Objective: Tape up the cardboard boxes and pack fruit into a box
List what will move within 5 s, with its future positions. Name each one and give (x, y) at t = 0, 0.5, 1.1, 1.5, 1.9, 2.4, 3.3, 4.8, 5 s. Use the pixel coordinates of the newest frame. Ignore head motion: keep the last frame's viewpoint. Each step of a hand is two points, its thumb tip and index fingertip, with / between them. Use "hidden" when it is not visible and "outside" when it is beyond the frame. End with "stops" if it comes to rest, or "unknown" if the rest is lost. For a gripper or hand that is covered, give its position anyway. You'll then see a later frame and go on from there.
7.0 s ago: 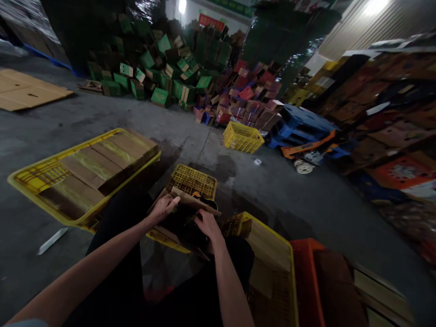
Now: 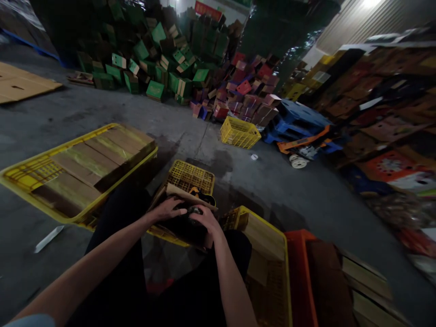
left hand: (185, 208)/(187, 203) (185, 213)/(185, 206) (180, 205)/(182, 205) (181, 198)/(183, 200) (180, 206)/(176, 208) (180, 202)/(176, 210) (181, 195)/(180, 206) (183, 207)/(177, 218) (183, 205)/(176, 218)
right hand: (190, 215)/(190, 209) (188, 209)/(181, 211) (197, 217)/(195, 214) (201, 217)/(197, 215) (187, 226)/(185, 211) (199, 221)/(201, 222) (197, 215)/(199, 223) (194, 216)/(190, 209) (194, 219)/(189, 210)

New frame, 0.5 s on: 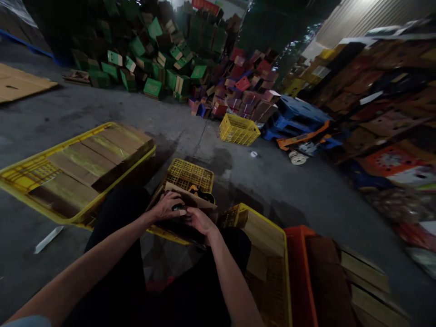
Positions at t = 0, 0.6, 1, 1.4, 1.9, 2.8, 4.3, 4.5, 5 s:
left hand: (184, 211)/(184, 204) (179, 204)/(181, 203) (180, 197)/(182, 199) (179, 205)/(175, 206) (179, 200)/(175, 208) (180, 194)/(179, 204) (182, 205)/(176, 217) (182, 204)/(175, 217) (181, 199)/(174, 207)
right hand: (186, 208)/(180, 209) (196, 215)/(194, 213) (200, 215)/(196, 214) (186, 224)/(184, 210) (198, 219)/(200, 221) (196, 214)/(198, 222) (194, 215)/(189, 208) (193, 217)/(188, 209) (201, 212)/(195, 208)

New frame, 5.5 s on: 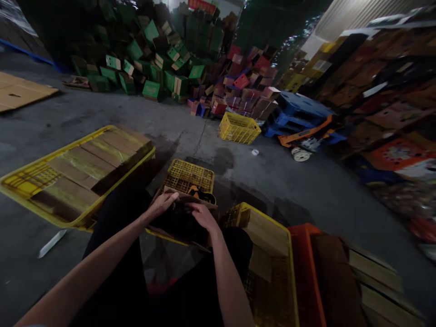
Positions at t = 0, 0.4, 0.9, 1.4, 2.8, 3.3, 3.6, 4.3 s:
left hand: (178, 194)/(179, 202) (179, 219)/(183, 207) (171, 213)/(180, 199) (180, 212)/(184, 204) (173, 207)/(173, 200) (180, 202)/(180, 207) (176, 212)/(177, 210) (180, 199)/(180, 200)
right hand: (195, 212)/(186, 205) (191, 229)/(189, 212) (188, 208)/(189, 201) (196, 226)/(195, 212) unknown

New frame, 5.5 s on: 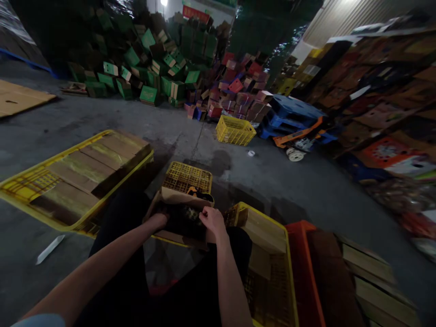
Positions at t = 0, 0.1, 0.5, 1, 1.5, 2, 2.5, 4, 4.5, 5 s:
small clear plastic pack of green and dark fruit: (191, 214) (191, 214) (192, 213) (191, 214) (181, 217) (188, 211) (186, 207) (183, 204) (184, 206) (185, 208)
right hand: (202, 213)/(202, 215) (202, 213)/(201, 216) (203, 213)/(202, 214) (201, 211)/(201, 215) (199, 203)/(197, 206) (192, 217)/(194, 205) (197, 207)/(196, 199) (193, 208)/(194, 198) (195, 210)/(194, 201) (196, 206)/(194, 202)

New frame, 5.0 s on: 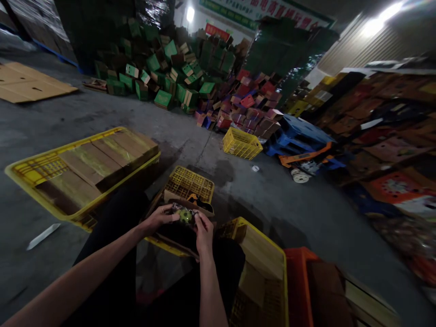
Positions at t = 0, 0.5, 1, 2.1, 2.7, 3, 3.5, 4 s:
left hand: (179, 216)/(183, 211) (175, 206)/(177, 208) (176, 208)/(178, 213) (174, 203)/(176, 204) (175, 206)/(176, 202) (176, 214)/(178, 200) (178, 215)/(181, 204) (176, 210)/(178, 205)

